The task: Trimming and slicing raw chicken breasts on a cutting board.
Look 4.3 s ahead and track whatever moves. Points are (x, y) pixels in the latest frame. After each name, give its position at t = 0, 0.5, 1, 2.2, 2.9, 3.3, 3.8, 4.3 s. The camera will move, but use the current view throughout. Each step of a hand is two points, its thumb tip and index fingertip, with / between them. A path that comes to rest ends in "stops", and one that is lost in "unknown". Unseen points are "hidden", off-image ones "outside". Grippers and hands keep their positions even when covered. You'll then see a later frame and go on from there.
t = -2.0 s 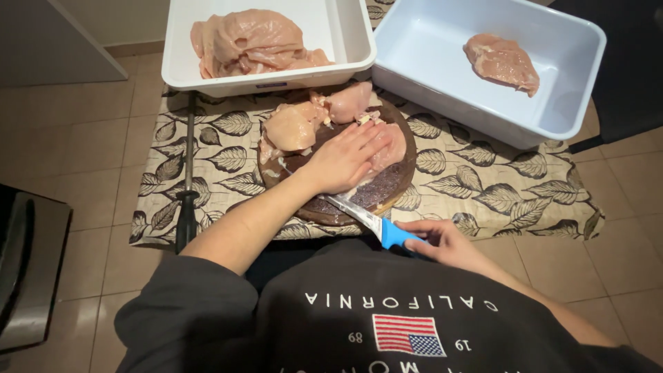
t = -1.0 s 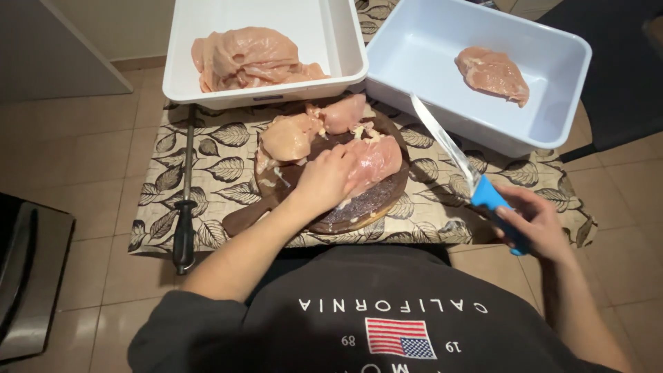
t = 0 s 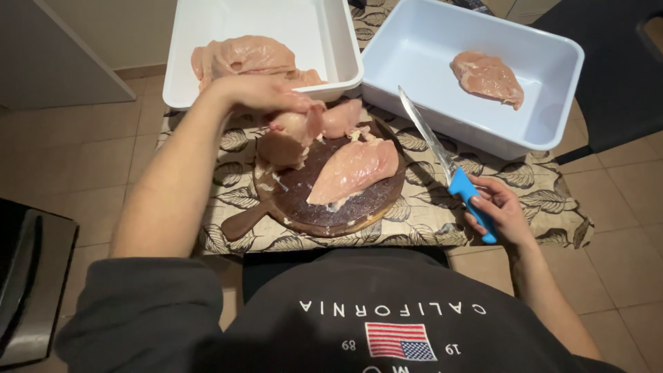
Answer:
blue-handled knife: (456, 178) (458, 178) (457, 182) (453, 210) (450, 207) (411, 197) (400, 198) (390, 200)
thin raw chicken slice: (297, 126) (261, 84) (236, 49) stops
left hand: (311, 109)/(305, 112) (275, 71)/(283, 72) (207, 49)/(206, 54) (371, 184)/(382, 152) (375, 187)/(387, 152) (376, 188)/(385, 148) (378, 188)/(396, 163) (379, 183)/(394, 163)
right hand: (476, 200)/(471, 179) (477, 203)/(469, 178) (478, 208)/(470, 183) (481, 235)/(470, 213) (482, 228)/(471, 210) (436, 220)/(431, 201) (427, 220)/(421, 203) (415, 224)/(410, 205)

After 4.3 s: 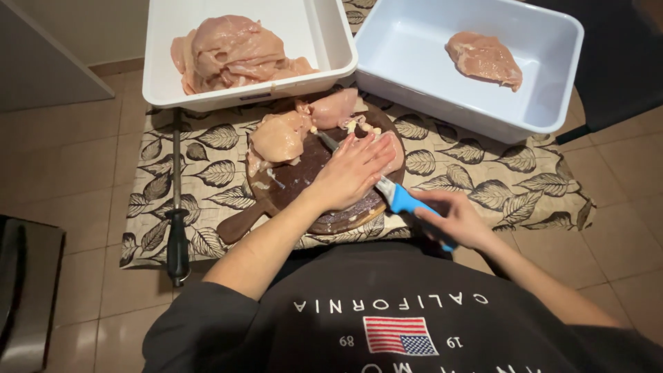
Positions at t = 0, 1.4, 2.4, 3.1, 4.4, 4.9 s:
blue-handled knife: (392, 193) (398, 227) (404, 241) (350, 222) (493, 193) (432, 161)
thin raw chicken slice: hidden hidden hidden hidden (367, 165) (344, 167)
left hand: (380, 176)/(395, 154) (379, 174)/(396, 149) (379, 165)/(392, 135) (381, 166)/(399, 140) (354, 181)/(384, 151) (345, 181)/(338, 172)
right hand: (418, 216)/(412, 197) (426, 248)/(419, 228) (434, 263)/(427, 242) (376, 241)/(369, 222) (527, 217)/(512, 192) (454, 186)/(445, 161)

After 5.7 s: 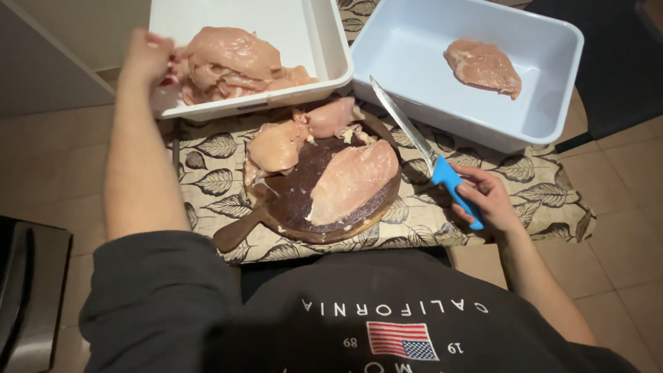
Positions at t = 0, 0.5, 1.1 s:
blue-handled knife: (436, 167) (434, 174) (448, 201)
left hand: (169, 44)/(160, 42) (332, 133)/(340, 131) (367, 195)/(378, 161)
right hand: (461, 192)/(451, 167) (461, 198)/(456, 173) (479, 227)/(474, 206)

